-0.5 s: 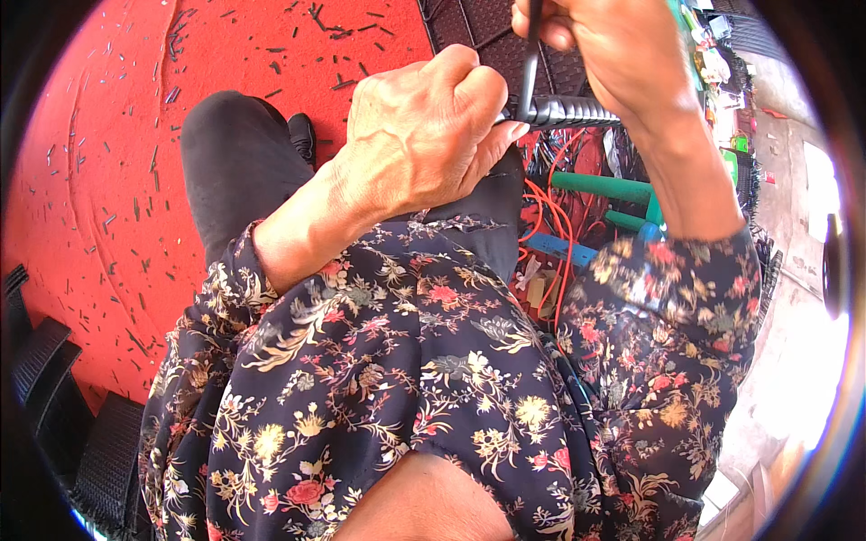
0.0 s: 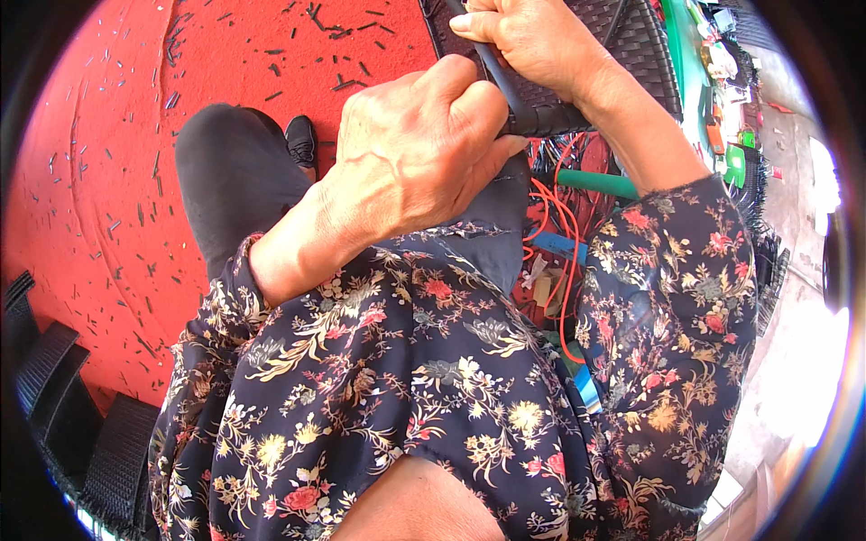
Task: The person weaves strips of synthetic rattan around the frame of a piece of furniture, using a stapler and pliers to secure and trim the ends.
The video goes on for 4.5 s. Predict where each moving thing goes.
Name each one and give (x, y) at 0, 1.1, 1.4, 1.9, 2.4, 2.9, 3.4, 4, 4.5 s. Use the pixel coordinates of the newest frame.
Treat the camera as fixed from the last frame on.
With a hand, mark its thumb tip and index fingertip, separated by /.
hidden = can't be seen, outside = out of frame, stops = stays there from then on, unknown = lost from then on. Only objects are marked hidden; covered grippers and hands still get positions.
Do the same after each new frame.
black synthetic rattan strip: (499, 76) (529, 92) (491, 63) (452, 46) (439, 29) (453, 34) (447, 37) (459, 72) (465, 73)
dark woven rattan furniture piece: (616, 47) (507, 63) (622, 48) (592, 47) (544, 80) (538, 89) (531, 90) (582, 18) (577, 20)
left hand: (509, 146)/(477, 116) (496, 132)/(466, 102) (490, 129)/(464, 101) (474, 121)/(501, 70) (460, 96)/(480, 50) (455, 107)/(489, 54) (424, 83)/(476, 53) (432, 140)/(493, 81) (446, 144)/(491, 86)
right hand: (456, 20)/(486, 34) outside outside/(429, 0) (392, 19)/(409, 37) (445, 21)/(412, 18) (458, 18)/(437, 18) (447, 41)/(429, 41) (453, 92)/(440, 87) (452, 98)/(441, 93)

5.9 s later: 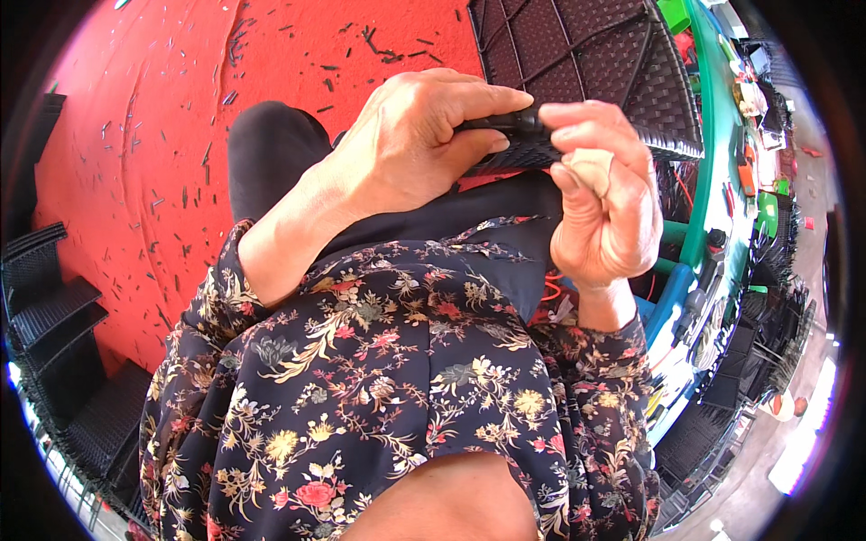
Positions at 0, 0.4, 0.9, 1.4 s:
black synthetic rattan strip: (525, 119) (535, 115) (511, 100) (510, 90)
dark woven rattan furniture piece: (582, 65) (543, 56) (634, 86) (651, 115)
left hand: (494, 142)/(514, 101) (500, 153)/(499, 115) (497, 154)/(494, 106) (482, 147)/(489, 109)
right hand: (534, 158)/(563, 158) (547, 71)/(559, 69) (490, 64)/(496, 75) (509, 47)/(511, 57)

